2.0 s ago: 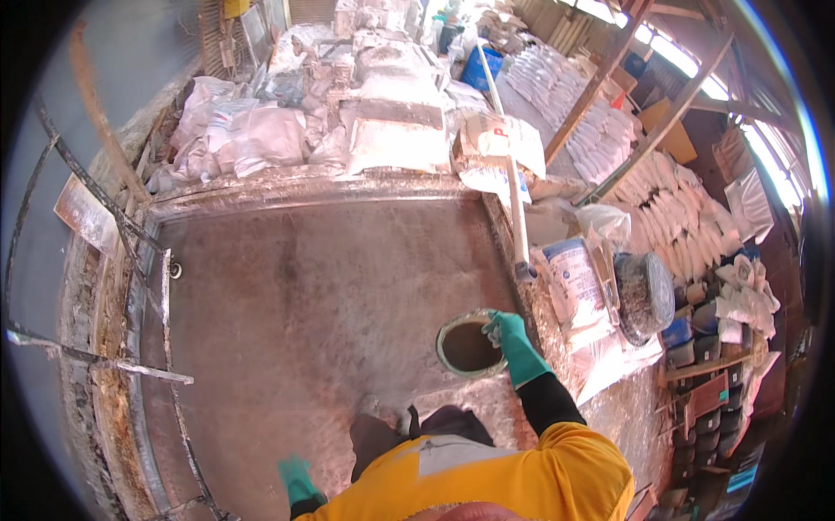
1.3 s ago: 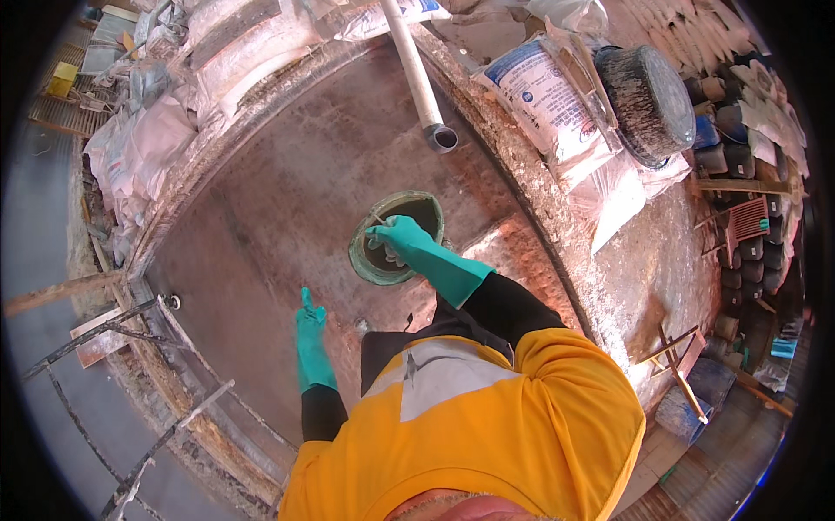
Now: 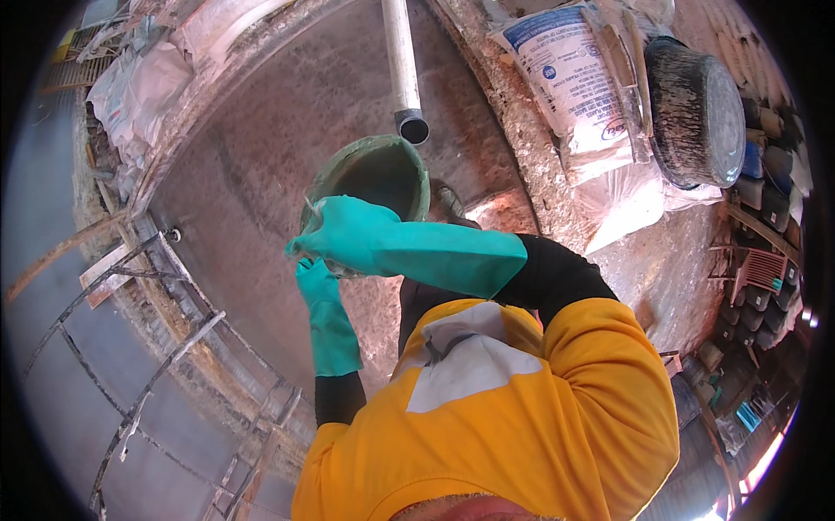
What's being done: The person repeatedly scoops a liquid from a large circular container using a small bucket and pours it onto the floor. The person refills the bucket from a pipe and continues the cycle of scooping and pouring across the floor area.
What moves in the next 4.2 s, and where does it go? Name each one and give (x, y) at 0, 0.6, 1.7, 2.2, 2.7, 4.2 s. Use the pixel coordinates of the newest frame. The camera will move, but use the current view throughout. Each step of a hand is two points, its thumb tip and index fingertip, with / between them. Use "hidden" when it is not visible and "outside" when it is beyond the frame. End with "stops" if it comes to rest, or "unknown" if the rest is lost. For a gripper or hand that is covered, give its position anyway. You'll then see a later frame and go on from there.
small green bucket: (369, 198) (376, 188) (371, 184) (366, 185) (363, 186) (368, 169)
left hand: (316, 248)/(317, 247) (328, 239)/(320, 253) (317, 236)/(309, 253) (307, 232)/(300, 255) (302, 233)/(294, 256) (295, 216)/(288, 235)
right hand: (297, 254)/(328, 255) (310, 214)/(337, 218) (302, 210)/(331, 214) (296, 212)/(324, 214) (294, 215)/(324, 214) (328, 188)/(350, 195)

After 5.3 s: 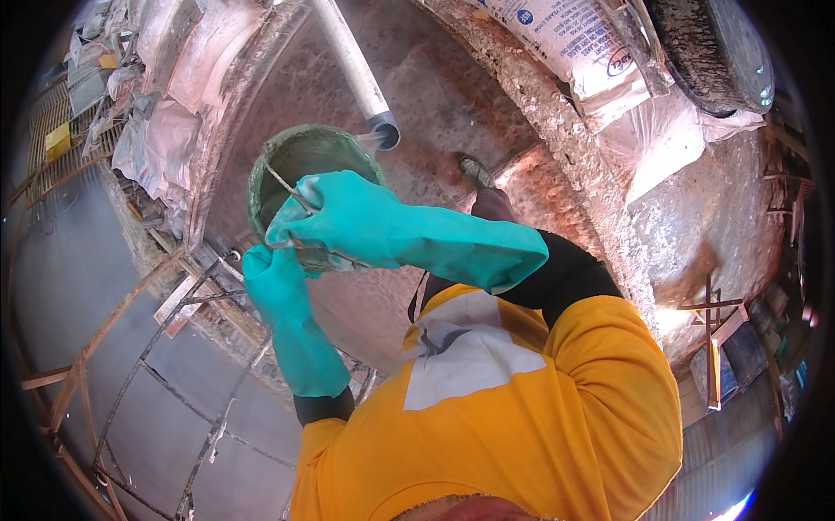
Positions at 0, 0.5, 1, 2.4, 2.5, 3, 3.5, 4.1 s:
small green bucket: (314, 195) (326, 178) (298, 225) (341, 341) (342, 314) (336, 303) (341, 378) (412, 388)
left hand: (279, 231)/(280, 250) (317, 217)/(313, 221) (300, 263)/(296, 278) (443, 422)/(439, 402) (435, 429)/(427, 407) (382, 455)/(375, 439) (385, 408)/(391, 400) (430, 386)/(433, 385)
right hand: (288, 240)/(294, 238) (323, 225)/(328, 223) (307, 234)/(304, 235) (320, 346)/(324, 337) (322, 319)/(324, 310) (310, 304)/(313, 297) (335, 381)/(338, 373) (400, 397)/(408, 395)

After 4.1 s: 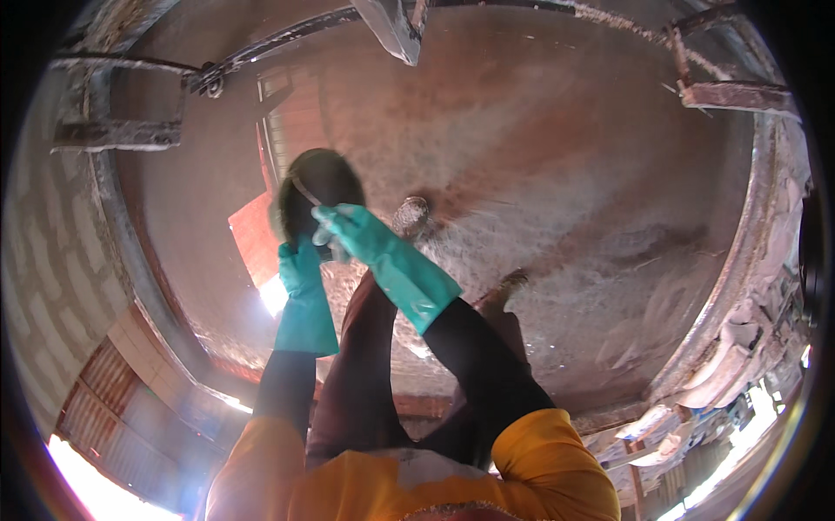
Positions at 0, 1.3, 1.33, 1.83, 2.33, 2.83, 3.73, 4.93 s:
small green bucket: (320, 202) (641, 283) (644, 295) (599, 412) (532, 457) (483, 477) (495, 472) (603, 490)
left hand: (305, 237)/(304, 239) (326, 256)/(307, 249) (321, 262)/(305, 256) (490, 271)/(457, 283) (600, 313)/(585, 316) (709, 351)/(709, 351) (653, 432)/(653, 431) (608, 471)/(605, 468)
right hand: (322, 209)/(323, 238) (662, 293)/(656, 292) (664, 306)/(659, 304) (607, 422)/(604, 418) (527, 475)/(527, 471) (459, 500)/(464, 496) (481, 488)/(480, 481) (612, 518)/(604, 513)

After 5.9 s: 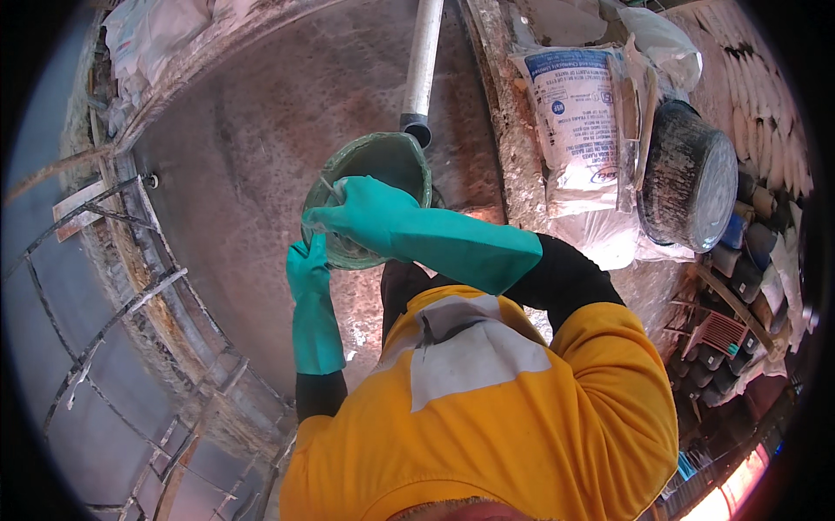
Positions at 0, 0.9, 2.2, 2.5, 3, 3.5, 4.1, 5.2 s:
small green bucket: (369, 198) (370, 201) (369, 205) (369, 202) (370, 197) (375, 190) (387, 178) (417, 154)
left hand: (317, 233)/(315, 248) (317, 239)/(312, 255) (310, 238)/(301, 254) (309, 235)/(299, 252) (307, 228)/(294, 248) (312, 221)/(298, 239) (322, 207)/(305, 226) (374, 187)/(357, 201)
right hand: (312, 224)/(346, 222) (313, 222)/(342, 225) (312, 218)/(343, 218) (316, 215)/(342, 217) (324, 206)/(346, 219) (338, 199)/(355, 207) (361, 188)/(372, 193) (429, 190)/(440, 205)

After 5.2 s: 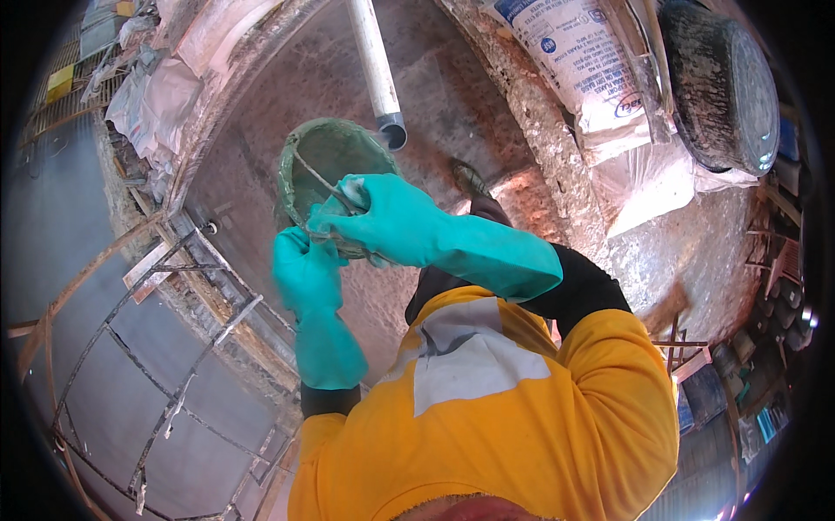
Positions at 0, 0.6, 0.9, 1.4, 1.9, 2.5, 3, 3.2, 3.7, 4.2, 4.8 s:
small green bucket: (334, 182) (330, 174) (325, 199) (304, 345) (302, 322) (297, 324) (294, 325) (314, 364) (374, 387) (372, 361) (317, 323)
left hand: (319, 221)/(315, 235) (365, 188)/(358, 211) (310, 235)/(313, 248) (323, 356)/(326, 362) (430, 397)/(416, 393) (412, 411)/(436, 408) (348, 398)/(368, 392) (346, 389)/(349, 378) (391, 389)/(397, 387) (379, 362)/(381, 359) (362, 376)/(362, 372)
right hand: (321, 229)/(352, 231) (367, 184)/(379, 196) (326, 192)/(339, 203) (271, 330)/(277, 325) (267, 318)/(274, 313) (298, 263)/(305, 248) (278, 331)/(282, 315) (308, 366)/(314, 359) (364, 396)/(372, 395) (359, 355)/(363, 353) (304, 321)/(308, 319)

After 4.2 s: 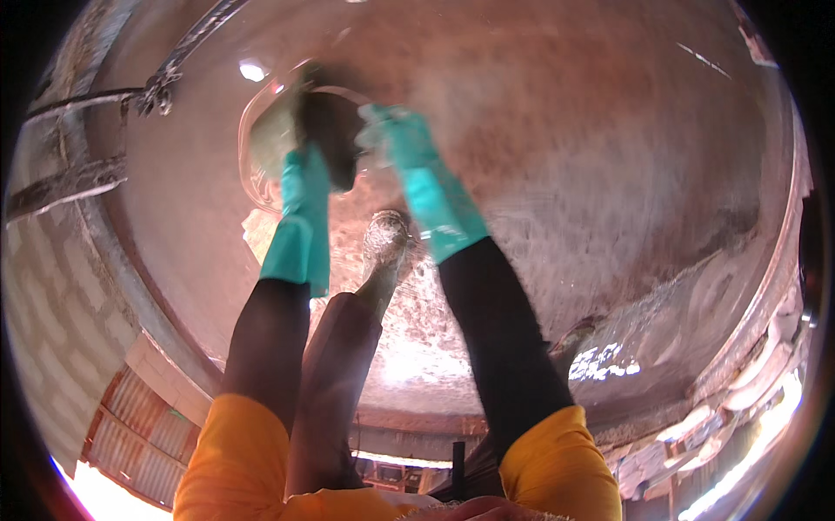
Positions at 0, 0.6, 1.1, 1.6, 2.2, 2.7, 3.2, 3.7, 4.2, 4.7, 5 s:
small green bucket: (317, 135) (660, 167) (742, 365) (666, 460) (550, 507) (516, 506) (541, 510) outside outside stops
left hand: (307, 148)/(315, 150) (303, 208)/(320, 191) (391, 465)/(388, 447) (483, 520)/(477, 499) unknown
right hand: (367, 111)/(365, 118) (710, 163)/(698, 180) (770, 367)/(759, 365) (677, 473)/(673, 472) outside outside/(509, 520) outside/(537, 517) outside outside outside outside

